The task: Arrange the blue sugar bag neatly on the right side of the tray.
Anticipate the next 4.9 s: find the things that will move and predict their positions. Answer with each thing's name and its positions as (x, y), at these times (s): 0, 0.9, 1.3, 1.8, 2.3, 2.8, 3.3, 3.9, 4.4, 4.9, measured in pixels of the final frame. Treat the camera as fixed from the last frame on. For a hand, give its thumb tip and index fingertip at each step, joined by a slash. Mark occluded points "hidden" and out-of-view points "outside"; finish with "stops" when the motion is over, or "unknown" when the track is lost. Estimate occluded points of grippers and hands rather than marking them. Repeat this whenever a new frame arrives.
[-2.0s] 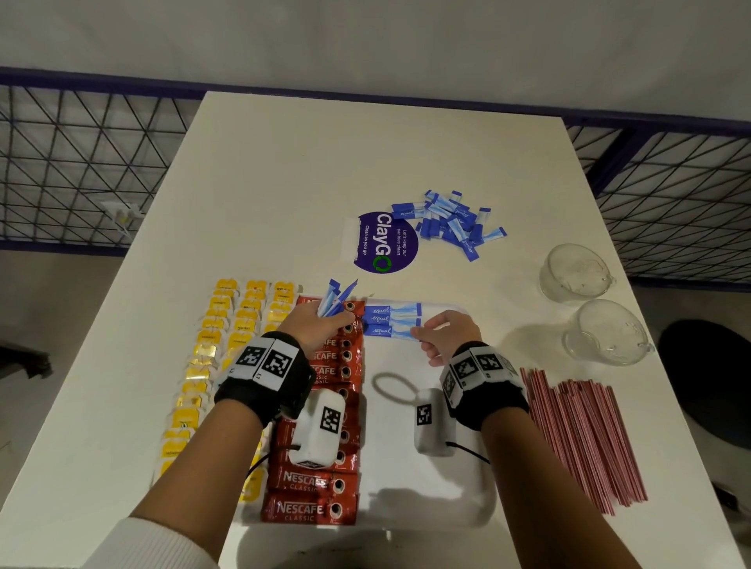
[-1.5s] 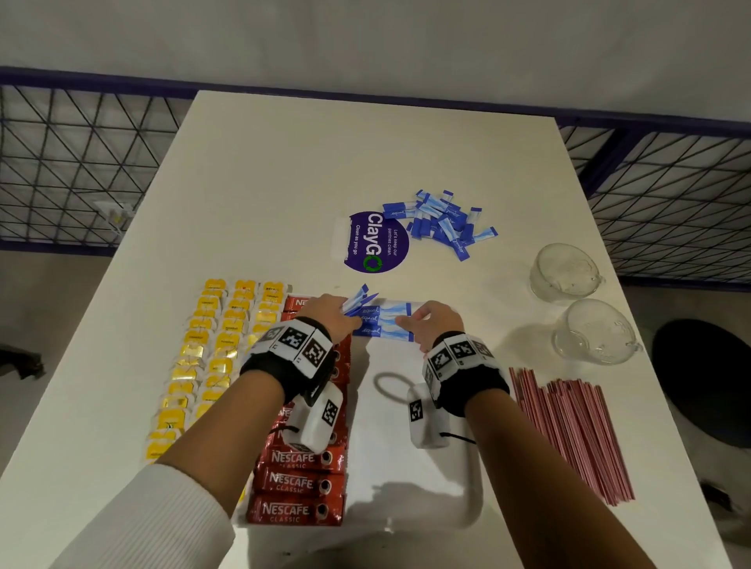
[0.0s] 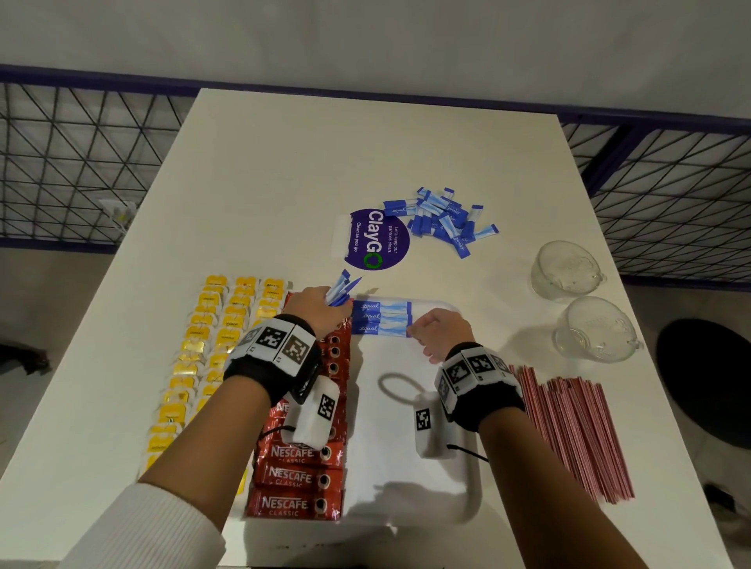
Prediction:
blue sugar sachet: hidden (435, 308) (409, 344) (387, 331) (380, 346) stops
blue sugar sachet: hidden hidden hidden hidden hidden hidden hidden (413, 306) (404, 310) (392, 313)
small bunch of blue sugar sachets: (341, 290) (366, 313) (364, 293) (345, 298) (349, 303) (345, 303) (359, 297) (365, 302) (371, 293) (347, 299)
left hand: (350, 299)/(337, 315) (390, 331)/(370, 343) (390, 298)/(368, 322) (364, 306)/(344, 329) (363, 312)/(344, 322) (360, 314)/(341, 323) (358, 315)/(367, 318) (385, 303)/(384, 331) (398, 296)/(385, 330) (369, 311)/(366, 333)
right hand: (408, 326)/(415, 329) (442, 300)/(453, 302) (385, 324)/(385, 315) (413, 331)/(409, 334) (404, 350)/(411, 352) (402, 342)/(412, 349) (405, 318)/(416, 325) (423, 299)/(430, 300) (398, 324)/(398, 300) (420, 312)/(413, 310)

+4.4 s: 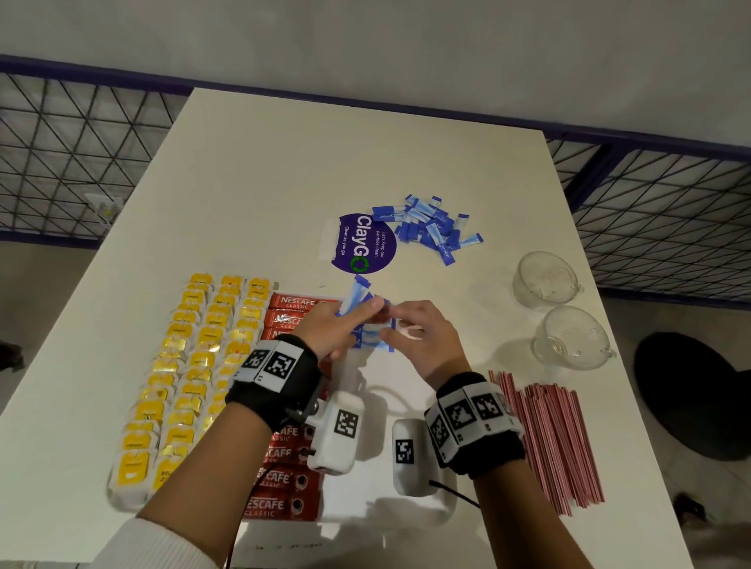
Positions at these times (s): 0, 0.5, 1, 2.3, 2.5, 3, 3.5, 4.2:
blue sugar sachet: (386, 313) (376, 314) (365, 359) (372, 358) (375, 355) (370, 354) stops
small bunch of blue sugar sachets: (354, 296) (331, 300) (327, 311) (360, 339) (362, 336) (351, 328) (361, 330) (354, 312)
left hand: (381, 299)/(367, 332) (353, 313)/(349, 334) (342, 323)/(336, 332) (356, 356)/(345, 336) (357, 354)/(346, 335) (363, 343)/(344, 337) (376, 334)/(374, 350) (375, 323)/(363, 320)
right hand: (381, 327)/(381, 303) (402, 316)/(396, 314) (383, 352)/(386, 356) (368, 365)/(391, 353) (369, 360)/(387, 353) (371, 341)/(387, 340) (381, 319)/(387, 312) (399, 295)/(406, 293)

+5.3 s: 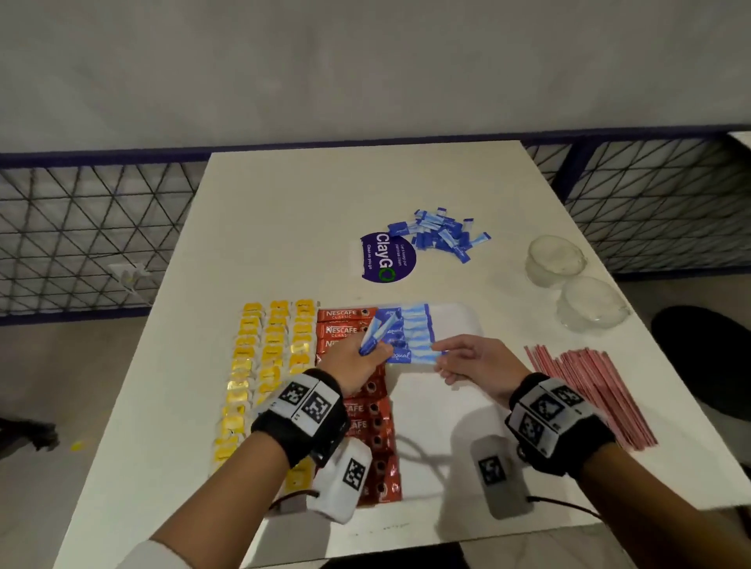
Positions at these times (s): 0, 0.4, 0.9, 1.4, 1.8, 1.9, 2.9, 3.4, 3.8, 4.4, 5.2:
blue sugar sachet: hidden hidden hidden hidden hidden hidden (425, 337) (426, 363) (419, 373) stops
blue sugar sachet: hidden hidden hidden hidden hidden hidden (387, 342) (383, 351) (385, 347) (403, 353) (419, 347)
small bunch of blue sugar sachets: (375, 333) (363, 320) (357, 329) (360, 328) (369, 321) (367, 322) hidden hidden hidden hidden hidden
left hand: (389, 341)/(379, 358) (374, 323)/(368, 334) (368, 333)/(359, 352) (368, 332)/(360, 347) (377, 328)/(373, 339) (376, 328)/(373, 338) (406, 341)/(406, 360) (402, 359)/(399, 368) (396, 363)/(391, 358) (407, 371)/(401, 365) (420, 351)/(418, 364)
right hand: (439, 363)/(433, 351) (444, 372)/(445, 364) (435, 365)/(444, 358) (429, 362)/(443, 355) (406, 364)/(427, 340) (407, 361)/(428, 339) (428, 336)/(432, 333) (444, 358)/(441, 356) (436, 371)/(443, 374) (432, 369)/(448, 369) (428, 345)/(435, 351)

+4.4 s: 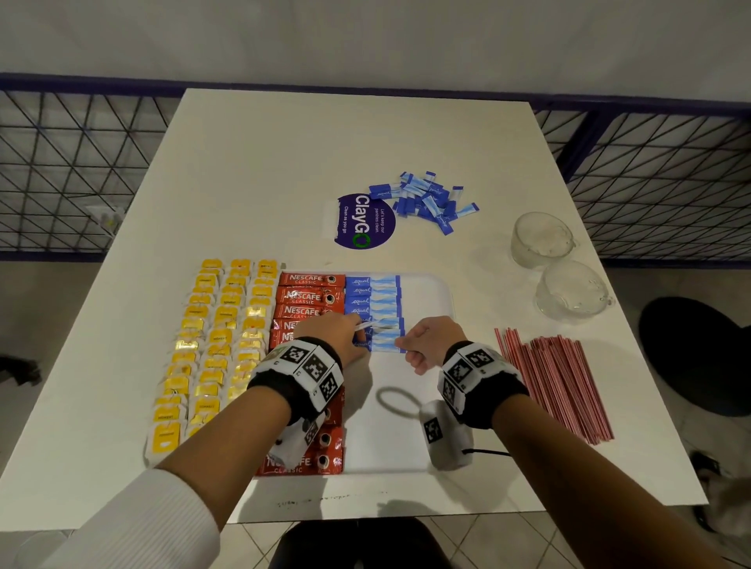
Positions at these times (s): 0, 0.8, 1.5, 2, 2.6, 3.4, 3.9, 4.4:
blue sugar sachet: (366, 325) (377, 322) (377, 362) (372, 362) (373, 356) stops
large bunch of blue sugar sachets: (424, 199) (424, 199) (424, 199) (424, 199) (424, 199) (424, 199) (408, 196) (406, 205)
left hand: (367, 344)/(362, 337) (377, 326)/(371, 339) (342, 347)/(343, 351) (329, 342)/(329, 349) (336, 330)/(333, 335) (378, 198)/(369, 190) (389, 201)/(368, 178) (408, 207)/(377, 191)
right hand: (394, 344)/(409, 346) (387, 321)/(392, 327) (406, 364)/(408, 367) (400, 367)/(405, 362) (402, 350)/(417, 348) (445, 221)/(472, 204) (408, 209)/(431, 183) (412, 218)/(421, 185)

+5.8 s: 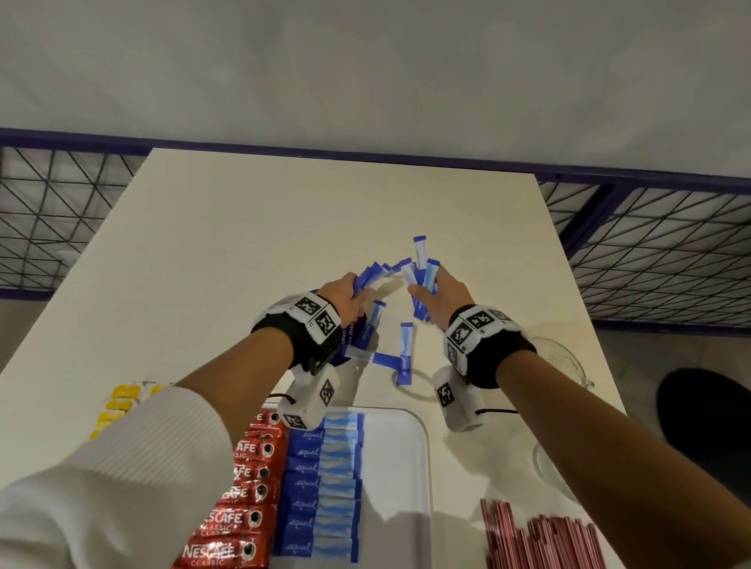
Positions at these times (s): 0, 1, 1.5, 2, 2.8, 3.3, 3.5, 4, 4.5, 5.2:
large bunch of blue sugar sachets: (367, 299) (252, 391) (247, 499) (263, 527) (255, 533) (252, 518) (243, 519) (236, 515) (231, 516) (230, 519)
blue sugar sachet: (425, 282) (299, 437) outside (318, 558) outside outside outside outside stops
left hand: (369, 288)/(356, 291) (272, 367)/(277, 407) (275, 529)/(265, 529) outside/(288, 557) outside (264, 560)/(247, 557) (258, 556)/(245, 562) (251, 554)/(240, 559) (257, 545)/(240, 556) (254, 546)/(240, 556)
right hand: (407, 282)/(425, 269) (284, 430)/(300, 392) (312, 519)/(303, 537) (329, 526)/(335, 535) (349, 560)/outside outside outside outside outside outside

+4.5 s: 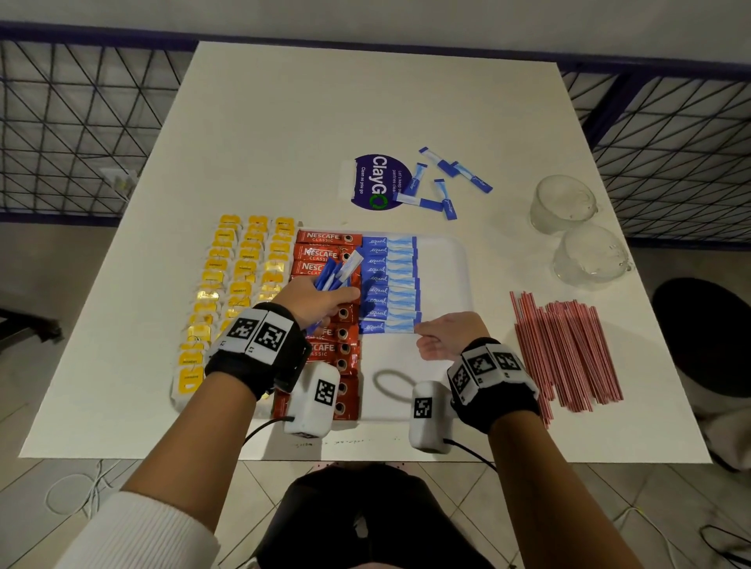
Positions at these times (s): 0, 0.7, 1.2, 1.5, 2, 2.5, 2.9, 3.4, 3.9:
large bunch of blue sugar sachets: (336, 276) (335, 278) (335, 277) (356, 295) (379, 307) (364, 289) (346, 288) (350, 288) (359, 289)
blue sugar sachet: hidden hidden hidden hidden hidden (398, 306) (390, 342) stops
left hand: (357, 290)/(347, 295) (355, 291)/(348, 294) (358, 286)/(348, 293) (380, 296)/(376, 308) (409, 312)/(403, 323) (381, 313)/(374, 324) (362, 306)/(343, 312) (363, 306)/(348, 307) (368, 307)/(350, 308)
right hand: (411, 331)/(422, 336) (402, 326)/(418, 338) (408, 322)/(421, 334) (402, 290)/(409, 300) (402, 296)/(405, 300) (414, 302)/(418, 299) (415, 346)/(415, 346) (412, 342)/(418, 343) (406, 341)/(415, 344)

